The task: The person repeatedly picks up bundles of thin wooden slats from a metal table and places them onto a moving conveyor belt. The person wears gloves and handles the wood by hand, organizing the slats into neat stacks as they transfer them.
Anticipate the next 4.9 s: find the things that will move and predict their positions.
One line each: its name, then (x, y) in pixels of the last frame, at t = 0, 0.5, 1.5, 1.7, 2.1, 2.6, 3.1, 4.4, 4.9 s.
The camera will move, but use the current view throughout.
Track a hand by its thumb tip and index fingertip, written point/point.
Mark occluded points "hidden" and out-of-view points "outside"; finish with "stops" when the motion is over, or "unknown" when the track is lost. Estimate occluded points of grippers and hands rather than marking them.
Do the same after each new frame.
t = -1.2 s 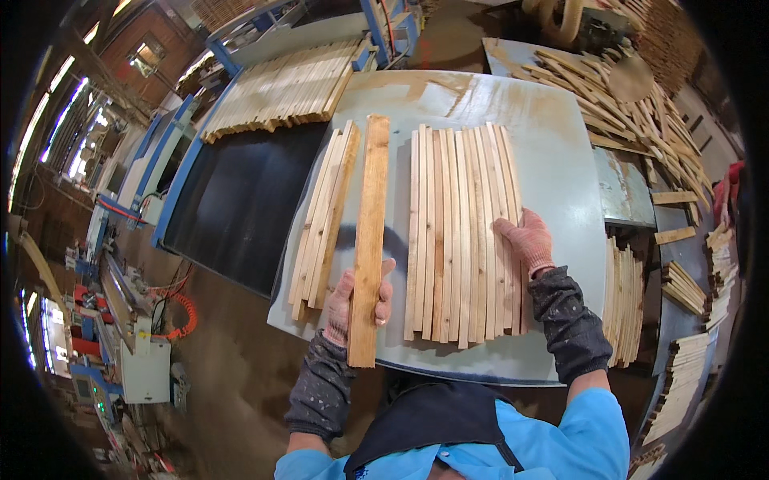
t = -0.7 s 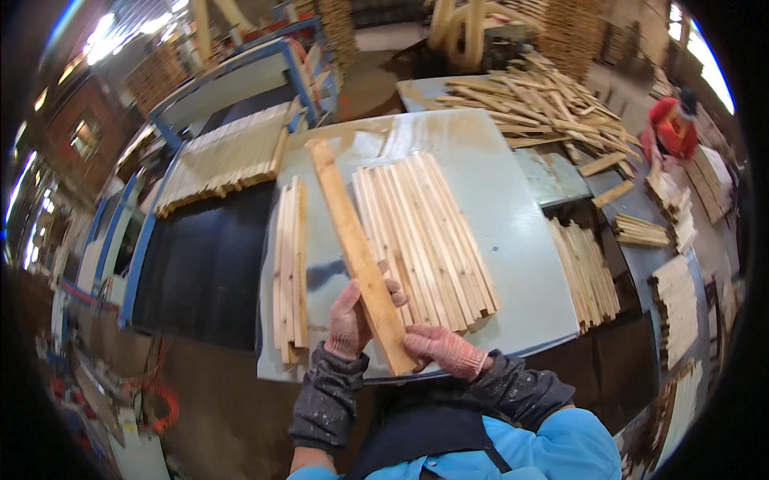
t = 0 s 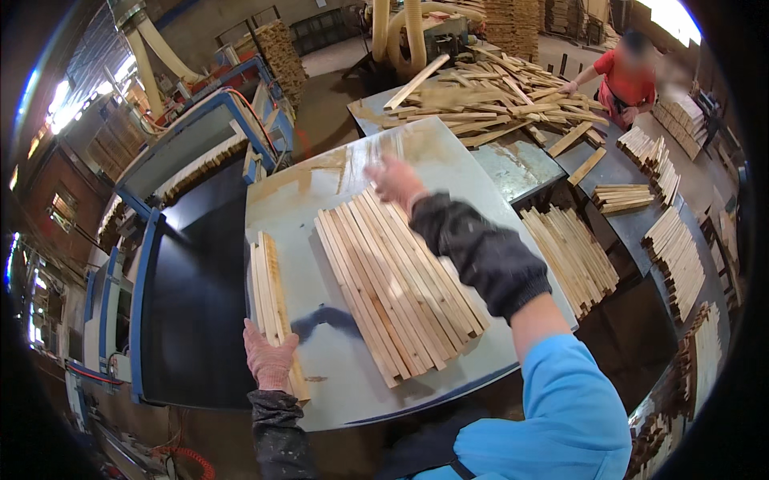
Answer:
bundle of pale wooden slats: (396, 282) (388, 284) (188, 352) (159, 357) (140, 354) (140, 342) hidden hidden hidden
wide bundle of pale wooden slats: (675, 260) (675, 260) (675, 260) (675, 260) (675, 260) (675, 260) (675, 260) (675, 260) (659, 264)
left hand: (289, 345)/(243, 326) (296, 345)/(264, 325) (194, 365)/(179, 356) (177, 365)/(165, 359) (169, 362)/(157, 358) (194, 358)/(198, 346) (489, 376)/(497, 365) (627, 257)/(619, 248) (626, 234)/(617, 224)
right hand: (364, 170)/(374, 170) (422, 266)/(438, 254) (223, 358)/(236, 346) (191, 358)/(204, 351) (165, 365)/(172, 359) (284, 431)/(282, 412) (516, 451)/(514, 433) (661, 301)/(665, 309) (668, 304)/(678, 313)

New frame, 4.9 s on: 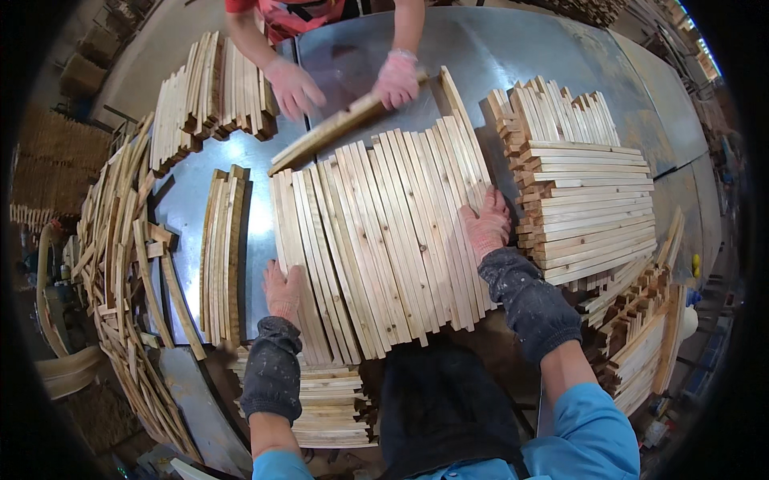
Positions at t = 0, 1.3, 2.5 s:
left hand: (297, 266)/(278, 257) (294, 274)/(276, 259) (327, 294)/(299, 276)
right hand: (465, 208)/(494, 185) (487, 286)/(499, 261) (467, 309)/(453, 310)

